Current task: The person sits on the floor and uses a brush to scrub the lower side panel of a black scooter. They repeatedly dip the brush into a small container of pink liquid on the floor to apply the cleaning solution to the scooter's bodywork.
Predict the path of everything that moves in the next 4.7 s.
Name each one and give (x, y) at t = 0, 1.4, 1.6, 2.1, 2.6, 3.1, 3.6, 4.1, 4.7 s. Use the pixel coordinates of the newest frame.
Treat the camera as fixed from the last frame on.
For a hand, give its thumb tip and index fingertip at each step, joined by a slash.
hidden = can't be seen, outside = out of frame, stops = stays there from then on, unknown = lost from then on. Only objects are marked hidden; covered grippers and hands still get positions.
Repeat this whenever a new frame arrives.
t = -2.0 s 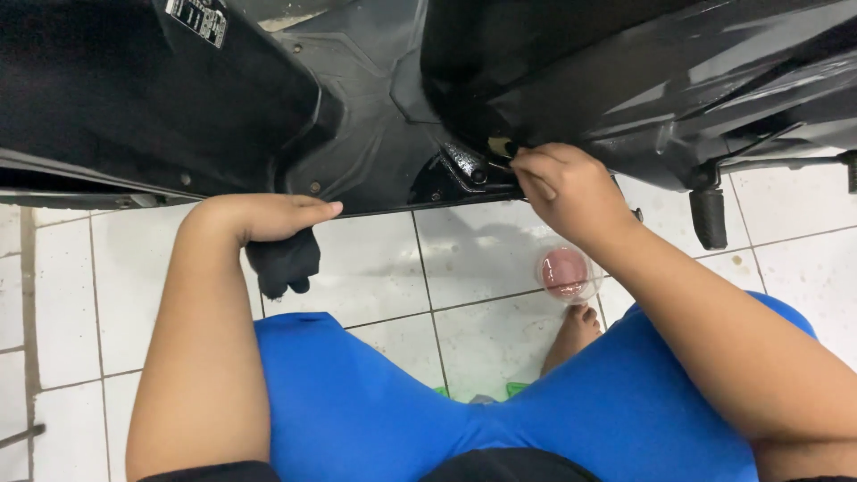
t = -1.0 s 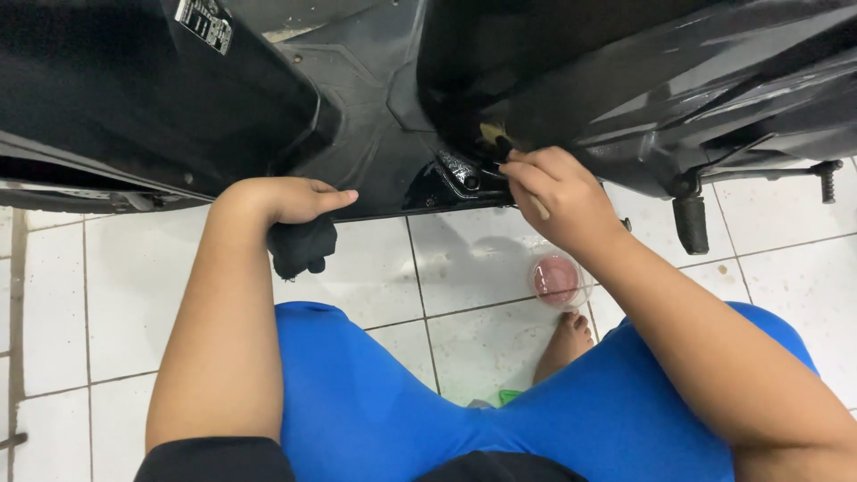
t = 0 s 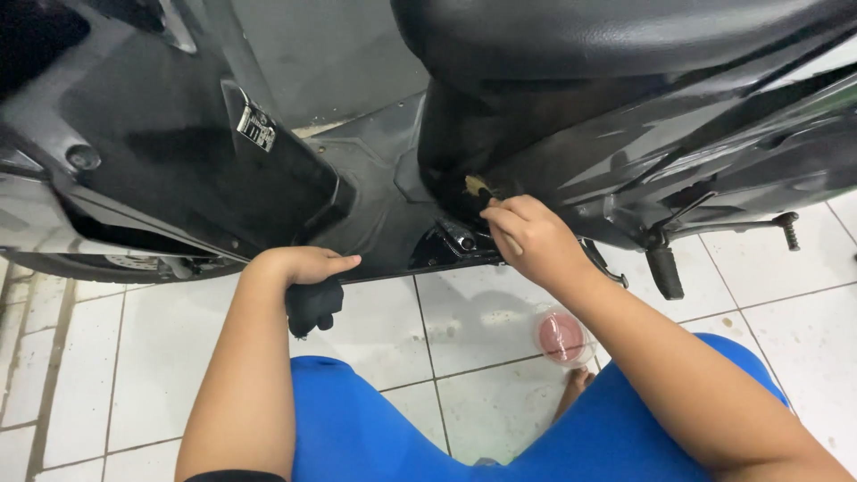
small wooden-handled brush: (494, 208) (502, 199) (514, 186) (512, 188) (567, 191) (645, 171) (623, 182) (668, 179) (609, 205)
left hand: (371, 255)/(341, 264) (362, 272)/(328, 276) (363, 270)/(331, 276) (361, 264)/(334, 272) (371, 259)/(346, 267) (374, 256)/(347, 262) (375, 262)/(344, 270) (376, 260)/(346, 268) (388, 255)/(356, 263)
right hand: (495, 217)/(487, 214) (506, 210)/(495, 208) (514, 198)/(502, 197) (514, 199)/(504, 197) (565, 202)/(553, 199) (635, 185)/(621, 179) (619, 202)/(604, 204) (657, 189)/(643, 192) (609, 224)/(596, 222)

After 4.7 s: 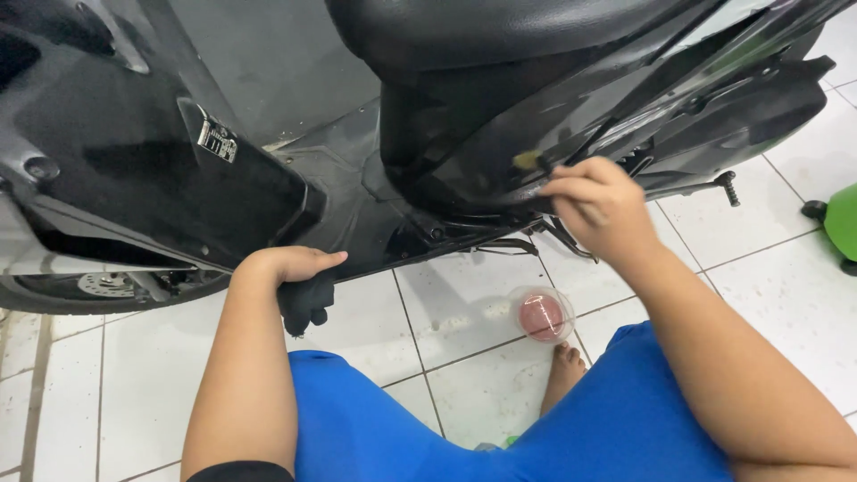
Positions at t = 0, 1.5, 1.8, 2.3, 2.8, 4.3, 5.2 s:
small wooden-handled brush: (554, 177) (489, 140) (445, 173) (443, 197) (440, 213) (410, 243) (415, 242)
black cloth: (305, 301) (279, 319) (266, 323) hidden hidden hidden hidden
left hand: (357, 249)/(330, 262) (321, 260)/(298, 275) (309, 265)/(286, 285) unknown
right hand: (557, 194)/(544, 193) (489, 164)/(476, 176) (455, 192)/(448, 201) (444, 203)/(433, 202) (437, 222)/(433, 217) (405, 248)/(402, 243) (413, 246)/(407, 242)

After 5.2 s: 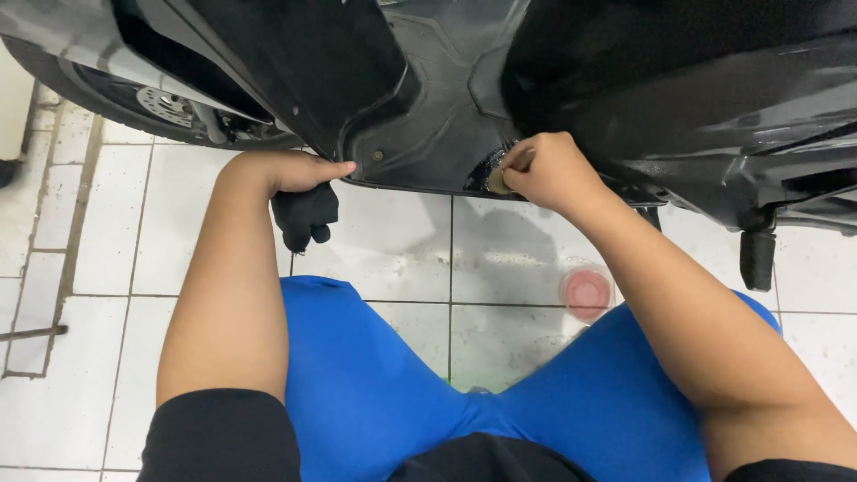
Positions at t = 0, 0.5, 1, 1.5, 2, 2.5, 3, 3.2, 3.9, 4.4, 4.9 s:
small wooden-handled brush: (509, 169) (519, 165) (501, 171) (498, 165) (485, 168) (494, 166) (493, 164) (520, 149) (544, 140) (540, 149) (547, 141)
right hand: (506, 173)/(500, 166) (516, 169)/(510, 157) (497, 180)/(493, 167) (489, 171)/(492, 163) (481, 176)/(484, 169) (488, 170)/(490, 167) (491, 166)/(492, 161) (514, 156)/(518, 151) (536, 150)/(542, 149) (533, 153)/(538, 163) (543, 146)/(546, 149)

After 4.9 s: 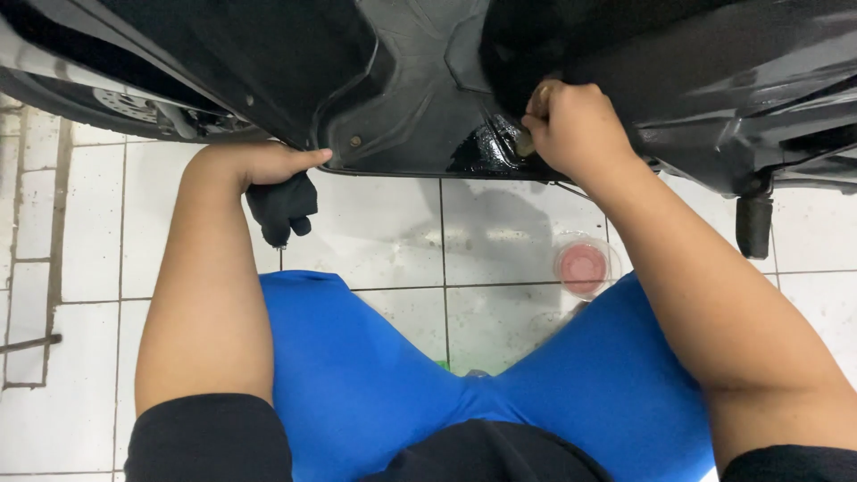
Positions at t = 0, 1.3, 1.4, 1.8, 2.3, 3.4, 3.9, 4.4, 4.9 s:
small wooden-handled brush: (534, 118) (591, 119) (584, 131) (640, 151) (539, 166) (485, 150) (480, 148) (512, 131) (472, 135)
black cloth: (281, 206) (300, 207) (309, 202) (312, 198) (313, 198) (269, 215) (276, 213) (273, 209) (272, 216)
left hand: (334, 149)/(307, 189) (360, 161)/(340, 176) (369, 156)/(342, 182) (373, 149)/(338, 188) (390, 160)/(346, 181) (350, 183)/(309, 185) (347, 176)/(307, 174) (336, 177)/(300, 169) (323, 180)/(293, 157)
right hand: (530, 123)/(534, 126) (590, 131)/(589, 135) (583, 140)/(586, 145) (630, 154)/(631, 151) (531, 170)/(532, 164) (483, 157)/(478, 150) (483, 151)/(478, 146) (512, 136)/(509, 131) (470, 139)/(468, 128)

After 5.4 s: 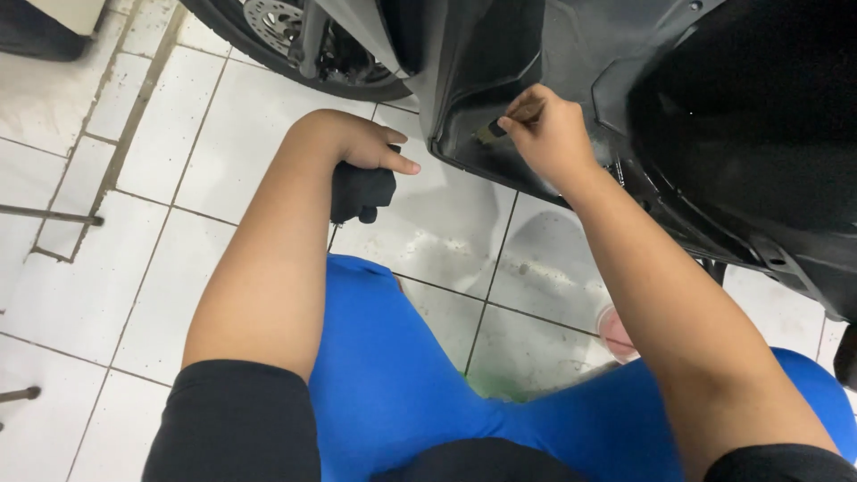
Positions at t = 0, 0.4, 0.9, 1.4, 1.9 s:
small wooden-handled brush: (506, 122) (494, 110) (482, 107) (494, 109) (490, 108)
black cloth: (362, 190) (381, 183) (392, 184) stops
left hand: (423, 172)/(396, 139) (437, 165)/(419, 113) (447, 167)/(425, 125) (449, 166)/(429, 132) (445, 180)/(402, 164)
right hand: (507, 121)/(513, 115) (488, 113)/(497, 112) (479, 110)/(486, 105) (496, 111)/(497, 112) (485, 114)/(492, 111)

